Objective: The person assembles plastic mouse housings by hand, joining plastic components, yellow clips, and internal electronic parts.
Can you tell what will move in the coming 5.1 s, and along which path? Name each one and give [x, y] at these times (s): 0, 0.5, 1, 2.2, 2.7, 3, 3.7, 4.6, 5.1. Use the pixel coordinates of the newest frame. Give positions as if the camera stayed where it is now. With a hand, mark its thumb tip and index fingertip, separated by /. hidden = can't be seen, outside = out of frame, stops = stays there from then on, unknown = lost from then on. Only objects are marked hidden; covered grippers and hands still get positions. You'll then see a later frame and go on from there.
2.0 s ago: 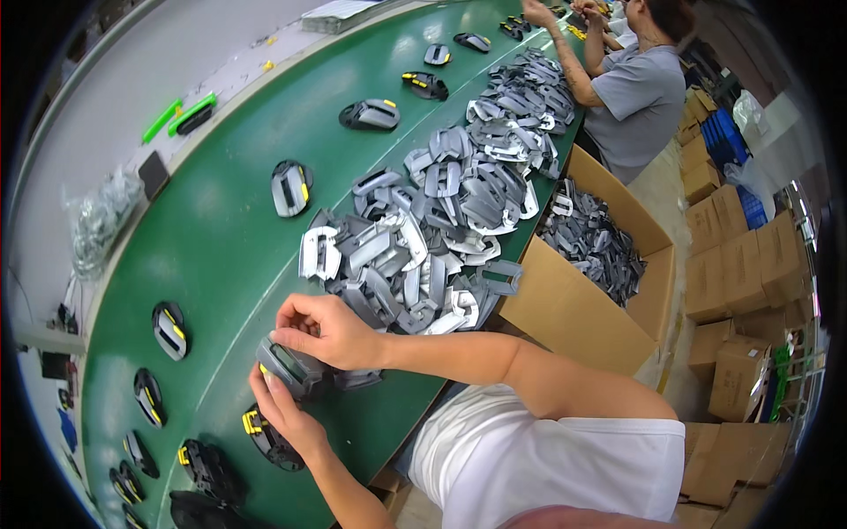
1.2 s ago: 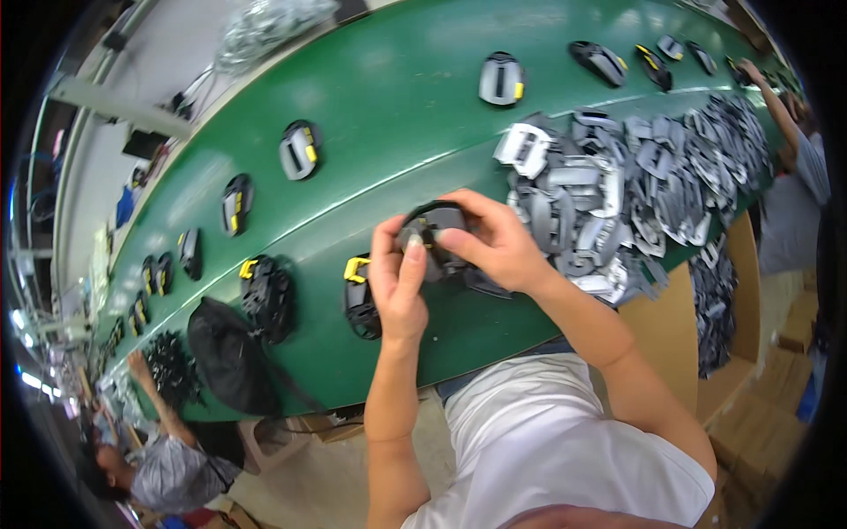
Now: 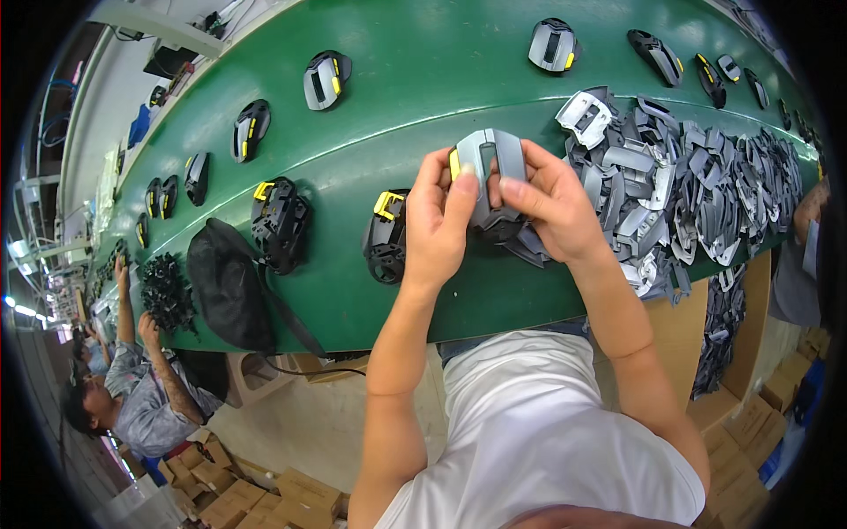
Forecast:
black mouse housing with grey cover: [488, 179] [487, 173] [493, 175] [486, 184] [485, 196] [487, 192] [503, 192] [363, 52] [323, 76]
grey plastic mouse cover: [529, 245] [529, 245] [529, 245] [529, 245] [529, 245] [529, 245] [529, 245] [529, 245] [516, 232]
left hand: [473, 166]/[478, 162] [481, 169]/[488, 158] [496, 181]/[484, 181] [458, 173]/[472, 157] [446, 183]/[481, 178] [466, 195]/[466, 189] [483, 204]/[474, 193] [398, 66]/[351, 61] [422, 242]/[364, 200]
right hand: [508, 191]/[490, 160] [505, 189]/[486, 160] [509, 210]/[490, 169] [519, 183]/[518, 186] [522, 198]/[512, 190] [513, 206]/[497, 179] [507, 201]/[494, 165] [493, 194]/[498, 167] [524, 236]/[511, 189]

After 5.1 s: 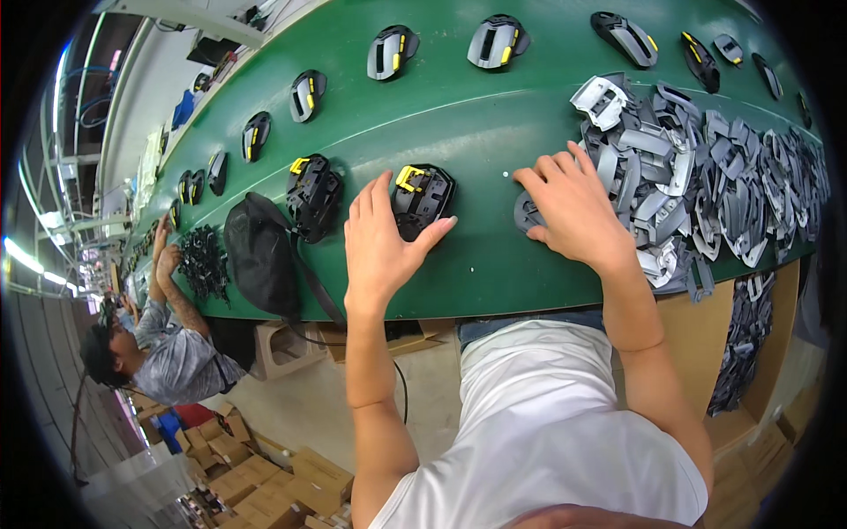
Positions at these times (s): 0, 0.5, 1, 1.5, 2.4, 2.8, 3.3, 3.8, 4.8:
grey plastic mouse cover: [531, 213] [492, 175] [504, 226] [533, 168] [539, 162] [538, 162] [546, 164] [547, 173] [526, 192]
left hand: [443, 219]/[391, 178] [505, 195]/[480, 160] [503, 200]/[521, 234] [521, 141]/[509, 142] [536, 143]/[540, 159] [540, 149]/[541, 163] [552, 168]/[546, 178] [543, 160]/[542, 171] [509, 160]/[523, 188]
right hand: [544, 222]/[530, 175] [526, 167]/[525, 149] [529, 197]/[503, 173] [528, 167]/[530, 154] [553, 139]/[563, 162] [554, 138]/[561, 163] [570, 150]/[576, 178] [559, 150]/[570, 170] [546, 158]/[539, 188]

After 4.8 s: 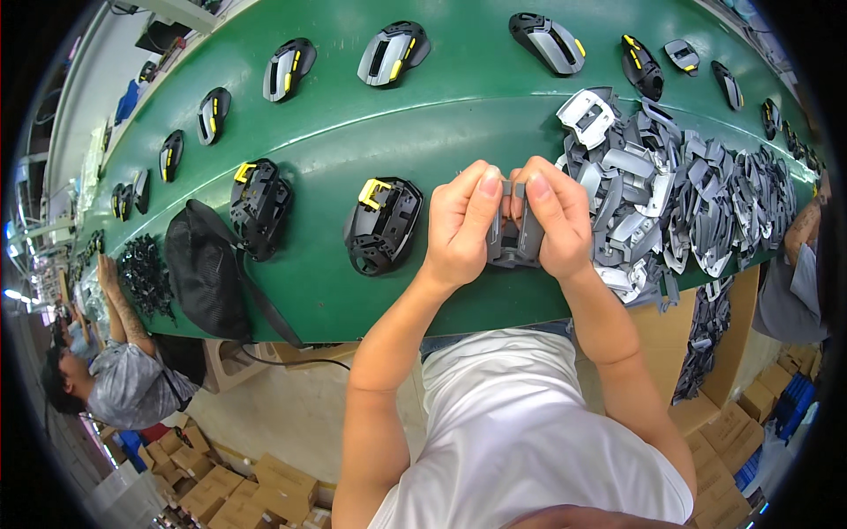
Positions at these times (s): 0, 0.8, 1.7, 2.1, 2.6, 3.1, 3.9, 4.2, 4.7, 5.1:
left hand: [495, 177]/[503, 205] [500, 183]/[504, 191] [498, 181]/[504, 190] [497, 176]/[502, 188] [500, 182]/[504, 188] [500, 180]/[507, 190] [502, 181]/[508, 188] [493, 173]/[502, 183] [493, 173]/[500, 182] [506, 200]/[508, 201]
right hand: [537, 178]/[523, 208] [526, 178]/[519, 203] [534, 168]/[518, 200] [531, 168]/[516, 198] [543, 174]/[526, 202] [534, 171]/[520, 204] [534, 163]/[522, 201] [534, 165]/[515, 196] [530, 170]/[509, 195] [523, 160]/[503, 185]

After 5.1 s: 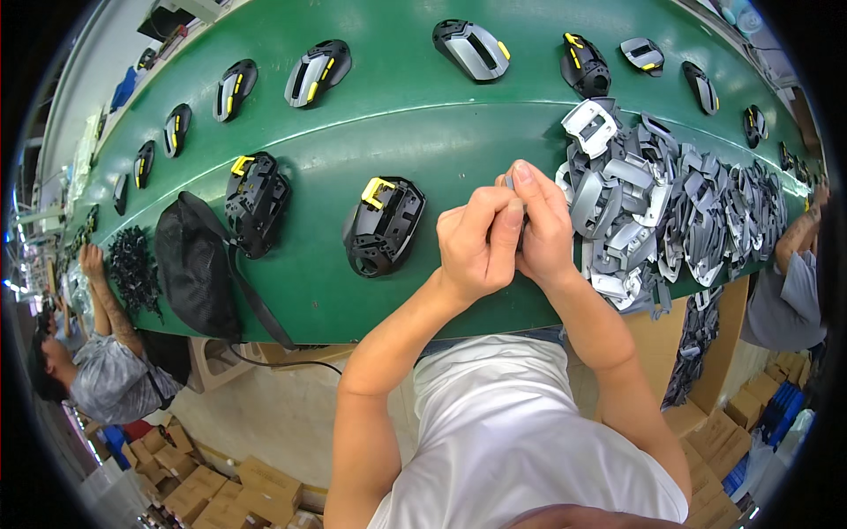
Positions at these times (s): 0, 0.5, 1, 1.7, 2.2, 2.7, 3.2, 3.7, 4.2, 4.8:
grey plastic mouse cover: [517, 212] [515, 208] [486, 199] [538, 170] [513, 163] [498, 160] [500, 162] hidden hidden hidden
black mouse housing with yellow clip: [384, 226] [384, 226] [384, 226] [442, 188] [512, 185] [495, 176] [496, 184] [479, 179] [472, 165] [483, 184]
left hand: [513, 202]/[514, 204] [499, 177]/[506, 187] [452, 162]/[436, 141] [486, 220]/[424, 140] [472, 144]/[492, 138] [495, 169]/[489, 150] [493, 170]/[483, 155] [429, 154]/[456, 106] [453, 149]/[469, 148] [443, 159]/[471, 160]
right hand: [530, 164]/[507, 188] [536, 168]/[514, 195] [501, 193]/[496, 166] [568, 162]/[553, 133] [531, 165]/[538, 117] [511, 171]/[519, 126] [509, 196]/[505, 159] [501, 221]/[489, 210] [497, 207]/[491, 168] [511, 216]/[496, 173]

